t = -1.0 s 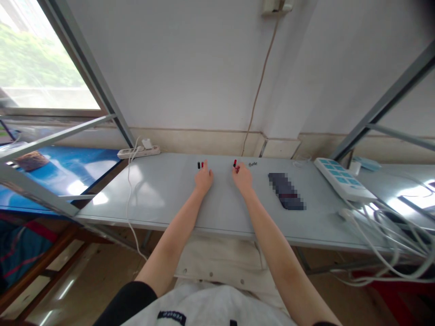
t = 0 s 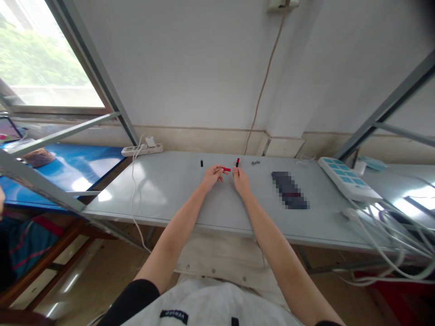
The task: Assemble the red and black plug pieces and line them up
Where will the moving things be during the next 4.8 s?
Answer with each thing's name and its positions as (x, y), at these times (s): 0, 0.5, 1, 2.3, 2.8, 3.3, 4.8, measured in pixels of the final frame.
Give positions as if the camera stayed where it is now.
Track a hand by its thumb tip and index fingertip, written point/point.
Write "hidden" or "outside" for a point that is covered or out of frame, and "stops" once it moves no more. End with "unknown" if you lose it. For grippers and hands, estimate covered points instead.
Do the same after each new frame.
black plug piece: (202, 163) (202, 163) (202, 163) (202, 163) (202, 163) (202, 163) (211, 164)
red plug piece: (226, 169) (223, 169) (225, 170) (234, 169) stops
left hand: (224, 169)/(225, 168) (222, 167)/(222, 167) (224, 168)/(224, 169) (237, 172)/(236, 171) (237, 174)/(235, 171) (204, 165)/(197, 159) (212, 167)/(214, 165)
right hand: (234, 168)/(233, 175) (230, 170)/(231, 172) (228, 173)/(226, 172) (245, 175)/(245, 175) (244, 176)/(245, 175) (250, 170)/(251, 169) (219, 175)/(218, 174)

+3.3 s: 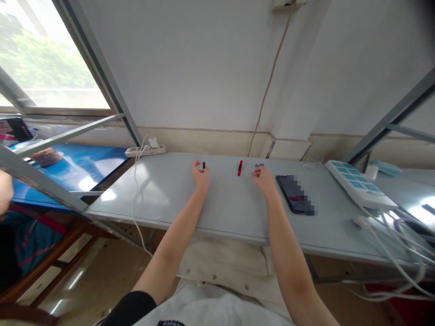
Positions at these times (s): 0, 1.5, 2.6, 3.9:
black plug piece: (204, 165) (213, 166) (221, 168) (236, 172)
left hand: (206, 167)/(199, 161) (214, 169)/(216, 167) (220, 168)/(220, 168) (235, 169)/(233, 168)
right hand: (252, 173)/(253, 172) (221, 177)/(219, 176) (226, 168)/(225, 175) (248, 182)/(247, 180)

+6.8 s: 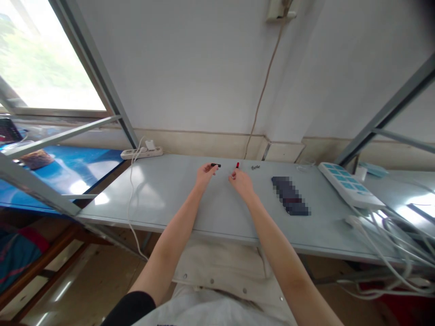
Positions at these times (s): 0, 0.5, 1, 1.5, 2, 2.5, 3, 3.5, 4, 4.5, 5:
black plug piece: (217, 166) (215, 167) (216, 169) (205, 168) (199, 169) stops
left hand: (217, 166)/(217, 166) (212, 165)/(216, 167) (220, 170)/(219, 173) (209, 170)/(208, 172) (200, 173)/(199, 174) (199, 173)/(198, 173) (202, 170)/(194, 162) (233, 180)/(239, 171) (233, 175)/(232, 174) (230, 171)/(228, 170) (229, 171)/(228, 170)
right hand: (231, 177)/(232, 177) (223, 177)/(224, 175) (221, 175)/(222, 175) (223, 174)/(224, 172) (248, 161)/(248, 159) (251, 182)/(250, 178) (246, 182)/(247, 179) (244, 181)/(245, 179) (244, 179)/(245, 179) (240, 179)/(240, 179) (234, 178)/(235, 177)

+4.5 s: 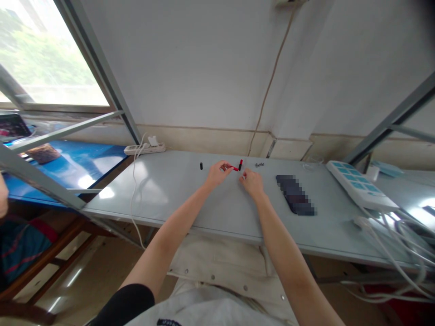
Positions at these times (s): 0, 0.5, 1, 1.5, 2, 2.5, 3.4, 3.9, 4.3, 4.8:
red plug piece: (235, 168) (232, 170) (206, 166) stops
black plug piece: (240, 167) (240, 167) (240, 167) (240, 167) (240, 167) (240, 167) (239, 168) (231, 164) stops
left hand: (233, 168)/(231, 167) (232, 168)/(231, 167) (207, 164)/(206, 163) (205, 165)/(205, 164) (206, 165)/(205, 163) (232, 169)/(235, 163) (237, 169)/(237, 168) (227, 164)/(225, 165) (225, 165)/(224, 165) (225, 168)/(227, 161)
right hand: (243, 177)/(243, 176) (237, 175)/(238, 174) (239, 174)/(238, 174) (239, 174)/(239, 174) (248, 173)/(249, 175) (244, 173)/(248, 173) (248, 175)/(248, 175) (248, 164)/(247, 165) (245, 165)/(245, 166) (239, 168)/(241, 168)

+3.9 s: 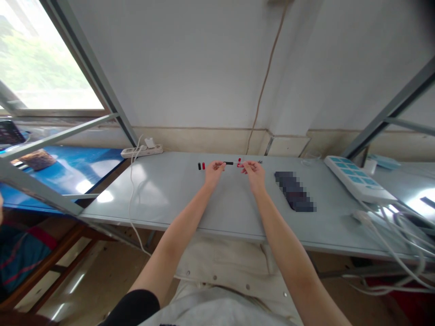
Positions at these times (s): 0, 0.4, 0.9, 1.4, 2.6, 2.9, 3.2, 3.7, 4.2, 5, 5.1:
black plug piece: (229, 163) (228, 164) (227, 161) (233, 162) (237, 160) (221, 157) (208, 166) stops
left hand: (225, 164)/(223, 165) (223, 165)/(222, 165) (223, 167)/(225, 160) (231, 174)/(231, 160) (234, 160)/(236, 159) (220, 158)/(220, 156) (208, 164)/(208, 163) (207, 163)/(206, 164) (208, 164)/(206, 164) (208, 162)/(207, 159) (211, 159)/(211, 154)
right hand: (246, 162)/(245, 164) (243, 164)/(243, 165) (237, 167)/(239, 167) (237, 167)/(239, 169) (245, 161)/(239, 170) (238, 164)/(233, 170) (234, 168)/(232, 173) (233, 170)/(232, 173) (233, 171)/(232, 174) (240, 170)/(238, 174) (242, 170)/(240, 174)

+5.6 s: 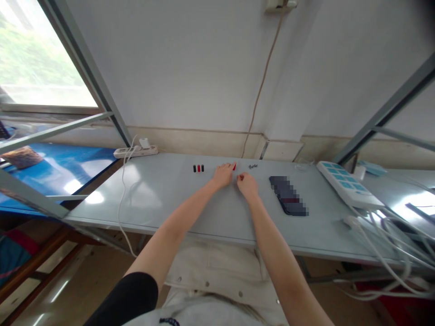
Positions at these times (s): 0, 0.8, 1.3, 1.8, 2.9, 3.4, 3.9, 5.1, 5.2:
red plug piece: (234, 168) (231, 169) (225, 171) (223, 167) (232, 167) (211, 168) (207, 170) hidden hidden
left hand: (232, 173)/(235, 163) (230, 169)/(230, 168) (222, 171)/(220, 171) (220, 169)/(217, 170) (228, 168)/(227, 168) (212, 164)/(213, 165) (206, 167)/(207, 167) (217, 162)/(220, 159) (225, 165)/(228, 163)
right hand: (239, 177)/(238, 179) (234, 177)/(236, 172) (232, 176)/(235, 171) (238, 169)/(238, 169) stops

